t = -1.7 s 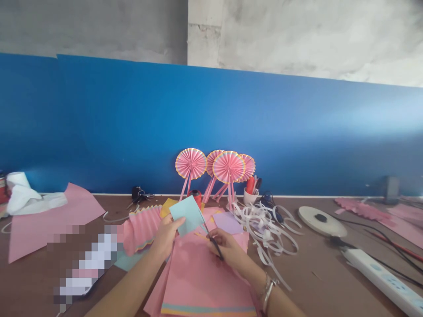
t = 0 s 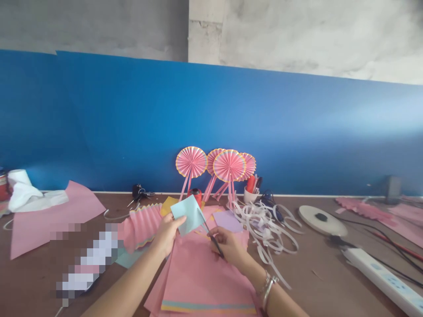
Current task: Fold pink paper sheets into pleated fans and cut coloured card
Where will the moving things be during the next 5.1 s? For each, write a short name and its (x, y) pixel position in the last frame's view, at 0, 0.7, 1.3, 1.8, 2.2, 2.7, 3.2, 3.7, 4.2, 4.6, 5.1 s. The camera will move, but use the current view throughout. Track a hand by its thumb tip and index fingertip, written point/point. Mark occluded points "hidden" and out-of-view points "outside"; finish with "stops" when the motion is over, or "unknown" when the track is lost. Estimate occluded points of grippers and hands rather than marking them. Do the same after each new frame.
light blue card square: (188, 215) (191, 218) (193, 220) (195, 223) (196, 224) (196, 225) (184, 214) (186, 216) (187, 216) stops
left hand: (189, 216)/(187, 211) (192, 219)/(191, 214) (194, 220)/(193, 215) (197, 223)/(195, 217) (198, 225)/(197, 219) (197, 225)/(196, 219) (186, 216)/(184, 211) (188, 217)/(187, 211) (189, 217)/(187, 211) stops

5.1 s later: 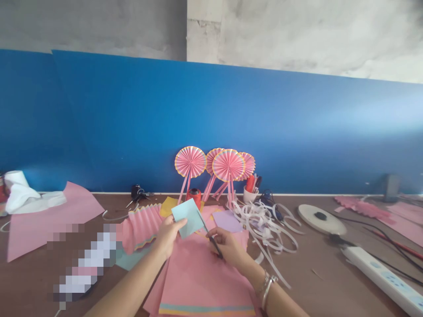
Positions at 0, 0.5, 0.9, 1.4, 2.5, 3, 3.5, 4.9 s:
black-handled scissors: (211, 237) (211, 237) (212, 236) (216, 231) (232, 227) (230, 227) (231, 228) (238, 213)
light blue card square: (188, 218) (190, 221) (193, 224) (191, 223) (172, 224) stops
left hand: (190, 219)/(189, 214) (192, 221)/(191, 216) (196, 224)/(195, 219) (190, 224)/(191, 218) (206, 230)/(206, 232) (219, 217)/(217, 209) (223, 213)/(221, 208) (227, 228)/(224, 231)
right hand: (208, 246)/(208, 239) (208, 244)/(208, 238) (208, 242)/(209, 237) (211, 236)/(214, 232) (234, 231)/(233, 230) (233, 232)/(232, 229) (233, 231)/(232, 229) (229, 219)/(232, 212)

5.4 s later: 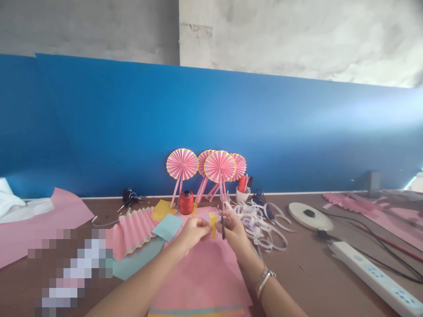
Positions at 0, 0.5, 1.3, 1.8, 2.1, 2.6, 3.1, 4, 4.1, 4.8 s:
black-handled scissors: (223, 220) (202, 239) stops
small yellow card piece: (213, 225) (187, 210) (189, 213) (189, 213) (189, 213) (189, 213) (189, 213) (189, 213) (189, 213) (192, 218)
right hand: (215, 224)/(219, 216) (197, 242)/(198, 242) (194, 245)/(197, 241) stops

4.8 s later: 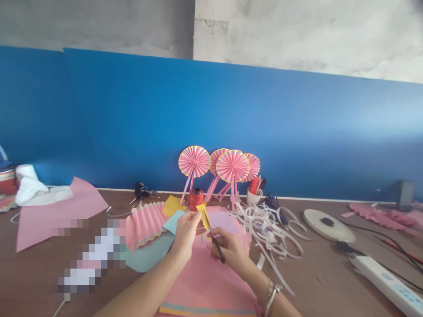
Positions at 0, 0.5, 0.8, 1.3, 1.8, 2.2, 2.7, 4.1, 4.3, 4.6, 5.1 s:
black-handled scissors: (213, 240) (214, 239) (214, 237) (213, 238) (215, 237) (227, 231) (226, 231) (224, 232) (225, 232) (224, 232) (230, 226)
small yellow card piece: (204, 217) (204, 217) (206, 221) (197, 212) (193, 209) (190, 222) (190, 230) (190, 230) (190, 230) (190, 230) hidden
long yellow card piece: hidden hidden hidden hidden hidden hidden hidden (173, 204) (173, 204) (167, 205) (211, 224)
left hand: (203, 213)/(202, 219) (203, 213)/(202, 219) (206, 217)/(205, 223) (198, 209)/(195, 214) (193, 206)/(191, 210) (191, 222)/(191, 218) (179, 214)/(186, 211) (171, 208)/(171, 203) unknown
right hand: (206, 245)/(209, 239) (206, 244)/(209, 239) (206, 243)/(210, 239) (206, 243)/(209, 242) (207, 242)/(211, 240) (223, 233)/(225, 230) (224, 235)/(225, 230) (226, 238)/(223, 233) (226, 238)/(223, 234) (225, 238)/(223, 233) (220, 230)/(224, 223)

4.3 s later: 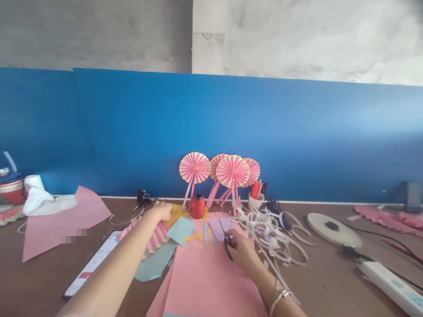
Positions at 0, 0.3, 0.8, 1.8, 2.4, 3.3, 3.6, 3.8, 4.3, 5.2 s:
black-handled scissors: (227, 239) (226, 238) (231, 232) (229, 232) (225, 235) (218, 244) stops
long yellow card piece: (175, 211) (169, 212) (212, 230) (213, 225) (215, 224) (204, 212) stops
right hand: (229, 245)/(225, 240) (227, 245)/(225, 240) (221, 237)/(225, 229) (219, 238)/(221, 229) (222, 241)/(219, 239) (210, 248)/(210, 245) stops

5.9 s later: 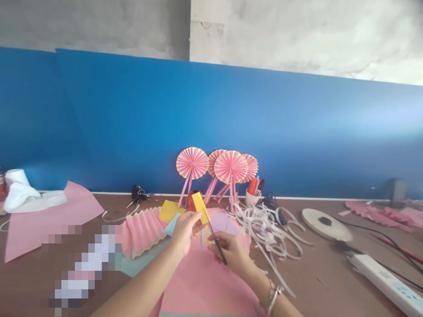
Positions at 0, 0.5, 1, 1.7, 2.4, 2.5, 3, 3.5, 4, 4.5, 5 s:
long yellow card piece: (201, 208) (203, 214) (205, 218) (204, 220) (206, 223) (206, 226) (207, 227) (199, 218) (196, 214) stops
left hand: (204, 212)/(200, 217) (205, 213)/(199, 219) (206, 217)/(201, 223) (203, 212)/(200, 217) (205, 217)/(199, 223) (206, 218)/(199, 223) (206, 220)/(200, 225) (200, 212)/(196, 218) (195, 209)/(193, 212) stops

